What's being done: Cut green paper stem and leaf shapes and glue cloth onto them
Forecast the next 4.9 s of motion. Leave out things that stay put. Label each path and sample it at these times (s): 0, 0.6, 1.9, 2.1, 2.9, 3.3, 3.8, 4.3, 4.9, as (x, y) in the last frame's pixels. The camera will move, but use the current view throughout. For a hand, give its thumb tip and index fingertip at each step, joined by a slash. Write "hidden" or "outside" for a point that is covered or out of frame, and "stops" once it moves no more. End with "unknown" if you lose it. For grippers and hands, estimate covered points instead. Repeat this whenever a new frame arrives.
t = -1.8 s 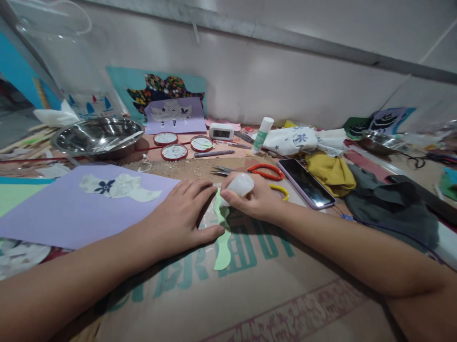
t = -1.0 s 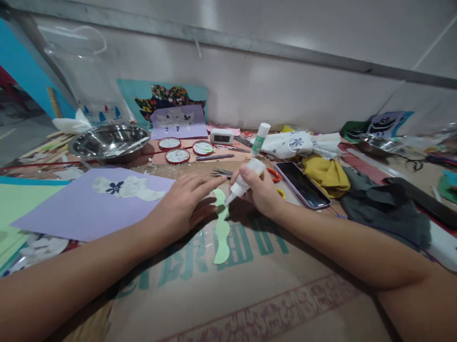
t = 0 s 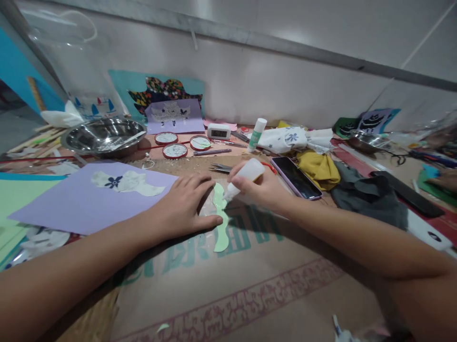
translucent white glue bottle: (245, 177) (235, 189) (239, 190) (241, 184) (241, 183) (244, 178) (240, 181) (240, 181) (241, 186)
left hand: (220, 218)/(218, 185) (219, 220)/(217, 186) (220, 220)/(218, 185) (220, 221)/(216, 185) (222, 213)/(216, 183) (211, 204)/(214, 204) (210, 212)/(213, 216) (221, 232)/(214, 235) (220, 218)/(216, 186)
right hand: (226, 181)/(230, 182) (218, 197)/(222, 197) (221, 196)/(230, 200) (223, 188)/(229, 191) (224, 189)/(227, 189) (228, 181)/(232, 185) (223, 187)/(234, 194) (222, 187)/(234, 193) (223, 192)/(232, 196)

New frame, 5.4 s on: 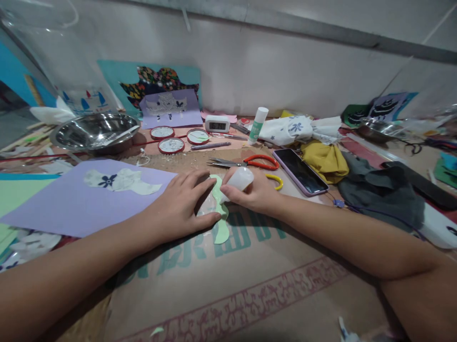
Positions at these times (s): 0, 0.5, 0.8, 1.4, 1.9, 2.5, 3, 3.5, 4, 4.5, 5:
translucent white glue bottle: (239, 181) (239, 177) (240, 176) (241, 174) (241, 175) (238, 184) (237, 188) (238, 191) (236, 191) (237, 191) (237, 183)
right hand: (219, 188)/(226, 190) (219, 187)/(226, 188) (220, 185)/(229, 187) (222, 182)/(231, 185) (222, 181)/(231, 185) (219, 195)/(226, 196) (218, 199)/(224, 199) (217, 203)/(222, 200) (216, 206)/(220, 204) (215, 202)/(221, 201) (216, 192)/(222, 192)

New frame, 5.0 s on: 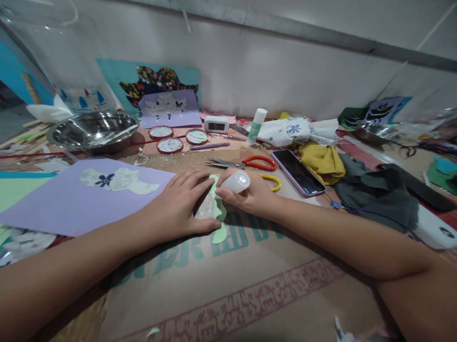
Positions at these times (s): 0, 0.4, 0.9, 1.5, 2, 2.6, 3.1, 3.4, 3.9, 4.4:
translucent white glue bottle: (235, 183) (235, 185) (240, 186) (236, 194) (244, 193) (240, 191) (236, 199) (236, 191) (235, 198) (238, 194)
left hand: (217, 223)/(217, 183) (217, 224)/(216, 183) (210, 208)/(215, 181) (211, 203)/(217, 183) (213, 203)/(215, 182) (211, 210)/(214, 181) (213, 207)/(213, 184) (213, 205)/(214, 183) (213, 205)/(212, 184) (212, 208)/(213, 181)
right hand: (214, 192)/(220, 192) (216, 195)/(223, 197) (220, 195)/(228, 199) (215, 208)/(222, 207) (223, 203)/(229, 205) (218, 201)/(224, 200) (216, 215)/(225, 213) (215, 203)/(221, 201) (214, 214)/(218, 210) (218, 207)/(231, 209)

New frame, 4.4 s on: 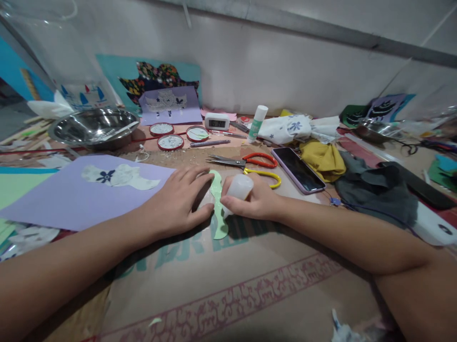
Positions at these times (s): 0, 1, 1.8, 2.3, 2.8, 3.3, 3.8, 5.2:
translucent white glue bottle: (239, 190) (239, 178) (238, 177) (240, 173) (241, 185) (239, 181) (240, 172) (240, 174)
wavy light green paper cutout: (218, 205) (220, 207) (216, 200) (218, 195) stops
left hand: (213, 204)/(214, 177) (209, 193)/(206, 196) (210, 223)/(219, 225) (207, 226)/(221, 228) (213, 226)/(224, 223) stops
right hand: (219, 202)/(232, 204) (219, 186)/(233, 193) (218, 185)/(233, 192) (220, 178)/(234, 186) (220, 192)/(234, 196) (220, 187)/(235, 193) (221, 178)/(234, 186) (221, 181)/(234, 188)

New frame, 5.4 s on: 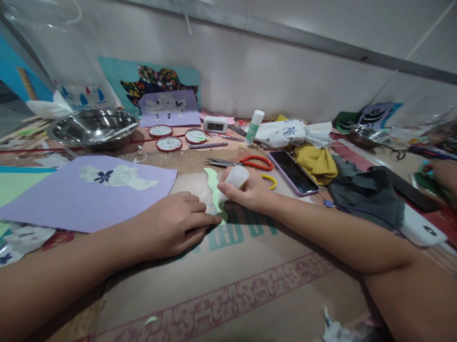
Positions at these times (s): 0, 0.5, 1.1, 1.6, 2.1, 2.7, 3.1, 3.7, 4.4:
translucent white glue bottle: (234, 180) (234, 178) (241, 173) (235, 186) (239, 185) (237, 185) (236, 181) (236, 186) (235, 193)
left hand: (209, 226)/(222, 224) (209, 225)/(221, 224) (208, 225)/(221, 224) (209, 224)/(218, 220) (206, 206)/(209, 206) (210, 210)/(218, 206) (209, 209)/(218, 206) stops
right hand: (216, 186)/(228, 192) (215, 185)/(228, 190) (221, 177)/(229, 183) (215, 195)/(228, 199) (221, 193)/(227, 196) (219, 194)/(228, 199) (218, 187)/(231, 195) (216, 194)/(225, 197) (216, 205)/(225, 205)

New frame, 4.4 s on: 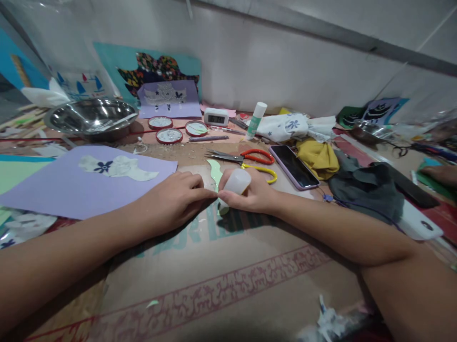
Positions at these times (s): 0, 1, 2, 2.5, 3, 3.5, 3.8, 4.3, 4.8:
translucent white glue bottle: (236, 184) (238, 180) (238, 175) (238, 180) (249, 157) (247, 156) (244, 166) (240, 170) (238, 166)
right hand: (217, 195)/(225, 197) (218, 193)/(229, 195) (220, 181)/(235, 187) (219, 189)/(232, 192) (239, 144)/(240, 161) (236, 147)/(238, 163) (226, 166)/(233, 174) (221, 175)/(235, 182) (220, 170)/(231, 178)

